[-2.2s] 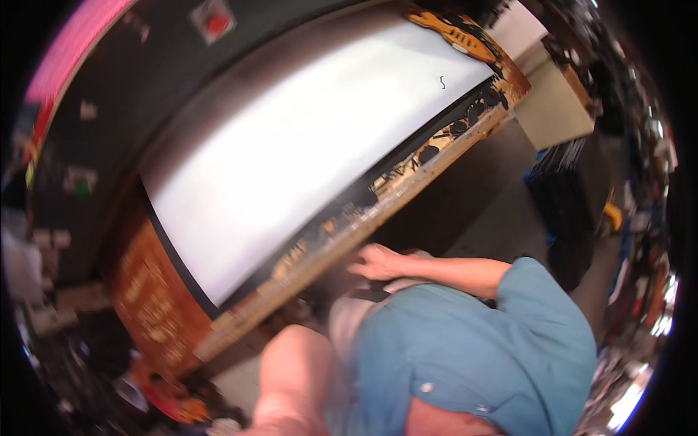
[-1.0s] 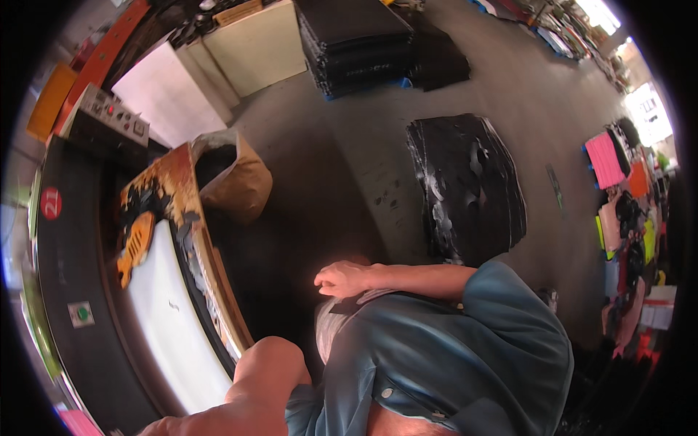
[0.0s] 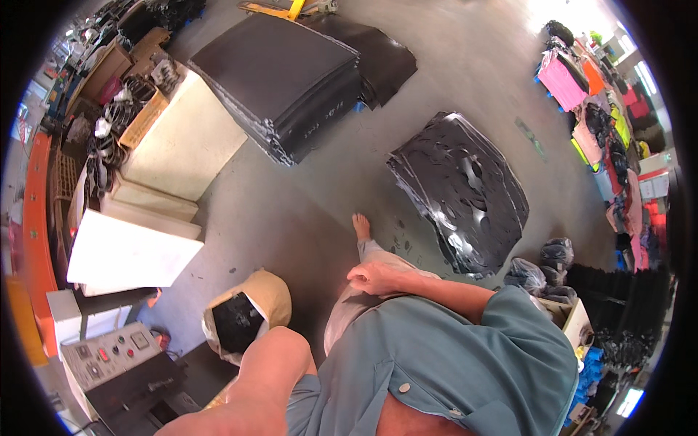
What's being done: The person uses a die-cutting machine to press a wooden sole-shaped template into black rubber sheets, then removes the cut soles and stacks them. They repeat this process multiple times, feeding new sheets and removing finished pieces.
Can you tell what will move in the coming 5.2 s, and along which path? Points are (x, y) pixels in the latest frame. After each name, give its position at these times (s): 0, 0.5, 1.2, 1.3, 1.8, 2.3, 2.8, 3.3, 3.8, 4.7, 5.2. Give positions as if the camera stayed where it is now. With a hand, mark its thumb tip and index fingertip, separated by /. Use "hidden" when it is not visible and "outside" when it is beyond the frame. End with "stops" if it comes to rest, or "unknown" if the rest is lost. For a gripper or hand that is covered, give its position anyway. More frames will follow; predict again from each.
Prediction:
black rubber sheet: (275, 68) (275, 68) (275, 68) (275, 68) (275, 68) (275, 68) (256, 64) (277, 88) (285, 73) (287, 159) (275, 180)
right hand: (351, 285)/(348, 278) (325, 177)/(324, 175) (328, 92)/(329, 92) (318, 80)/(319, 78) (274, 44)/(274, 36) (235, 42)/(235, 30) (233, 34)/(237, 29) (281, 57)/(281, 54) (331, 49)/(345, 48) (261, 69)/(265, 60) (249, 114)/(259, 109)

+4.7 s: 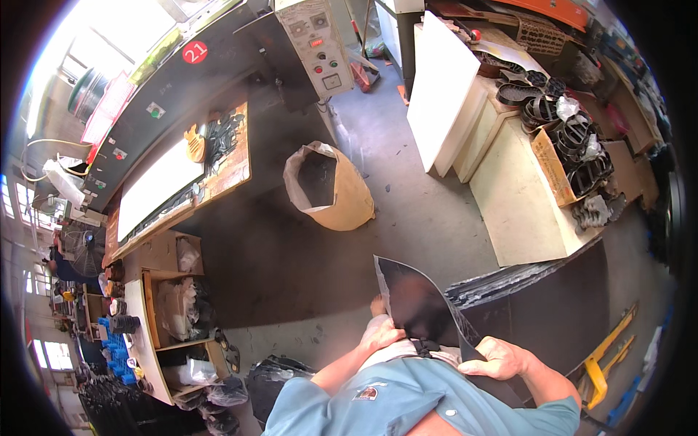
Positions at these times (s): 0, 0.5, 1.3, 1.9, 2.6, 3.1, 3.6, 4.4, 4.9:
black rubber sheet: (423, 311) (412, 296) (349, 284) (283, 280) (211, 206) (220, 210) (218, 209) (216, 201) (209, 187)
left hand: (405, 333)/(410, 326) (386, 315)/(397, 310) (308, 276)/(313, 274) (200, 275)/(201, 276) (147, 251)/(154, 252) (139, 250)/(143, 250) (134, 178)/(136, 182) (140, 180)/(139, 184) (147, 193)/(142, 187)
right hand: (461, 369)/(477, 373) (416, 336)/(421, 344) (329, 317)/(356, 322) (242, 236)/(233, 224) (184, 178)/(187, 171) (215, 183)/(225, 178) (185, 122)/(196, 114) (196, 134)/(210, 128) (188, 150)/(196, 148)

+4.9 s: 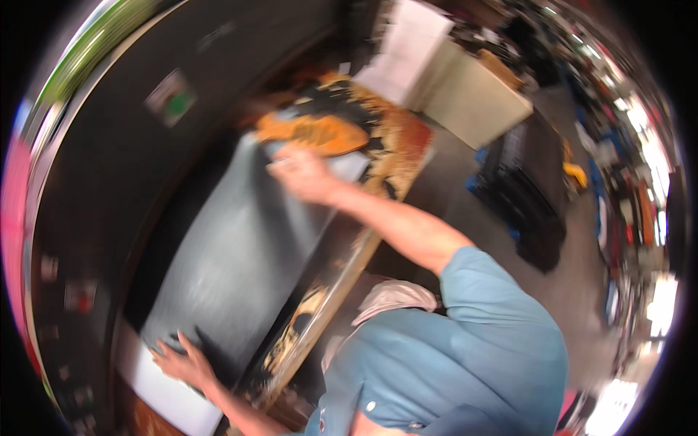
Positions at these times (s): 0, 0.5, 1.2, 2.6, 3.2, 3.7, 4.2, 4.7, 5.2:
orange wooden sole-shaped cutting die: (313, 133) (313, 133) (313, 133) (242, 120) (247, 116) (251, 120) (157, 256) (145, 272) (155, 286)
black rubber sheet: (227, 256) (196, 218) (198, 181) (193, 214) (188, 222) (179, 225) (162, 227) (160, 233) (160, 233)
left hand: (180, 333)/(157, 334) (208, 255)/(200, 250) (235, 246)/(224, 211) (158, 304)/(141, 316) (135, 299)/(130, 307) (148, 306)/(136, 307) (155, 315)/(144, 307) (151, 322)/(142, 312) (189, 332)/(189, 331)
right hand: (270, 168)/(273, 160) (246, 148)/(254, 151) (284, 144)/(270, 108) (263, 153)/(252, 120) (264, 151)/(254, 115) (275, 150)/(251, 119) (185, 293)/(158, 261) (160, 308)/(140, 284) (163, 268)/(153, 251)

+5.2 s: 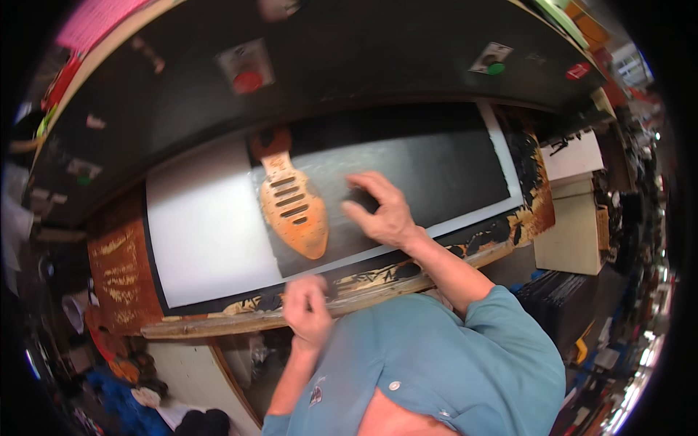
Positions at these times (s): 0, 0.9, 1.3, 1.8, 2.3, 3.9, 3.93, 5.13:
orange wooden sole-shaped cutting die: (288, 194) (288, 194) (288, 194) (288, 194) (301, 238) (384, 255) stops
black rubber sheet: (382, 185) (382, 185) (382, 185) (382, 185) (382, 185) (382, 185) (382, 185) (394, 223)
black slotted rubber sole: hidden hidden hidden hidden hidden (311, 296) (313, 303) (157, 333)
sliding press table with white cutting board: (322, 213) (317, 173) (309, 176) (308, 214) (348, 244) stops
left hand: (316, 279)/(318, 279) (314, 195)/(308, 214) (314, 197)/(308, 215) (332, 272)/(328, 280) (291, 305)/(279, 287) (302, 310)/(304, 295) (305, 311)/(307, 294) (218, 280)/(206, 262)
right hand: (347, 204)/(347, 178) (432, 172)/(437, 178) (431, 175)/(434, 177) (388, 229)/(390, 213) (313, 307)/(307, 256) (336, 289)/(335, 253) (325, 285)/(321, 249) (479, 208)/(498, 195)

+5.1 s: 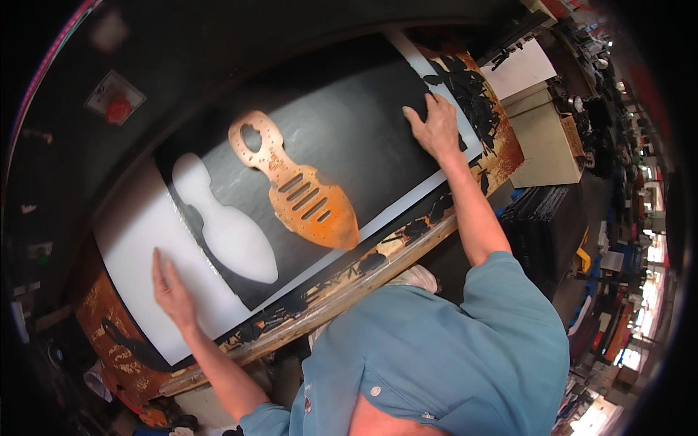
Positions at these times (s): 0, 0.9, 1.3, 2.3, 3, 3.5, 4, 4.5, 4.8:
orange wooden sole-shaped cutting die: (294, 185) (294, 185) (294, 185) (294, 185) (294, 185) (294, 185) (302, 159) (280, 160) (281, 163)
black rubber sheet: (322, 158) (354, 134) (358, 129) (340, 135) (339, 144) (338, 154) stops
left hand: (167, 267)/(154, 254) (220, 213)/(199, 200) (219, 211)/(199, 199) (206, 197)/(195, 198) (208, 177)/(196, 174) (258, 219)/(242, 197) (279, 230)/(269, 211) (286, 230)/(276, 215) (286, 242)/(278, 230)
right hand: (404, 112)/(423, 95) (429, 97)/(442, 111) (440, 87)/(433, 79) (427, 108)/(440, 101) (430, 93)/(440, 103) (412, 145)/(417, 119) (329, 219)/(315, 176) (305, 213)/(289, 176) (305, 220)/(293, 173)

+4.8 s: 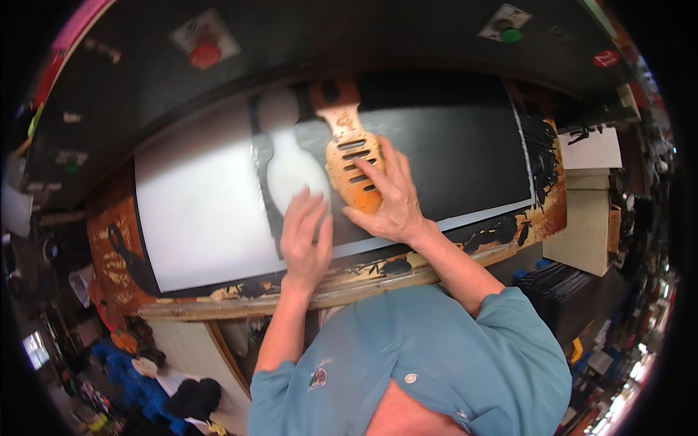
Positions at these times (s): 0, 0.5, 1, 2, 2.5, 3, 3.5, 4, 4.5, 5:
orange wooden sole-shaped cutting die: (351, 147) (350, 175) (350, 175) (350, 175) (364, 222) (399, 252) (413, 255) (414, 254) (428, 227) (430, 243)
black slotted rubber sole: hidden hidden hidden hidden hidden hidden (404, 265) (302, 262) (294, 298) (311, 292)
sliding press table with white cutting board: (327, 191) (339, 190) (350, 154) (330, 208) (328, 244) stops
left hand: (329, 222)/(326, 208) (358, 255)/(355, 260) (348, 188)/(338, 199) (367, 268)/(357, 273) (336, 258)/(335, 237) (424, 316)/(402, 269) (420, 304)/(410, 270) (283, 304)/(281, 290) (279, 326)/(276, 306) (311, 282)/(292, 244)
right hand: (354, 208)/(361, 161) (496, 132)/(496, 137) (466, 167)/(469, 171) (438, 223)/(442, 215) (368, 279)/(373, 231) (414, 304)/(407, 246) (430, 295)/(411, 245) (439, 291)/(415, 239) (423, 274)/(436, 235) (302, 256)/(298, 229)

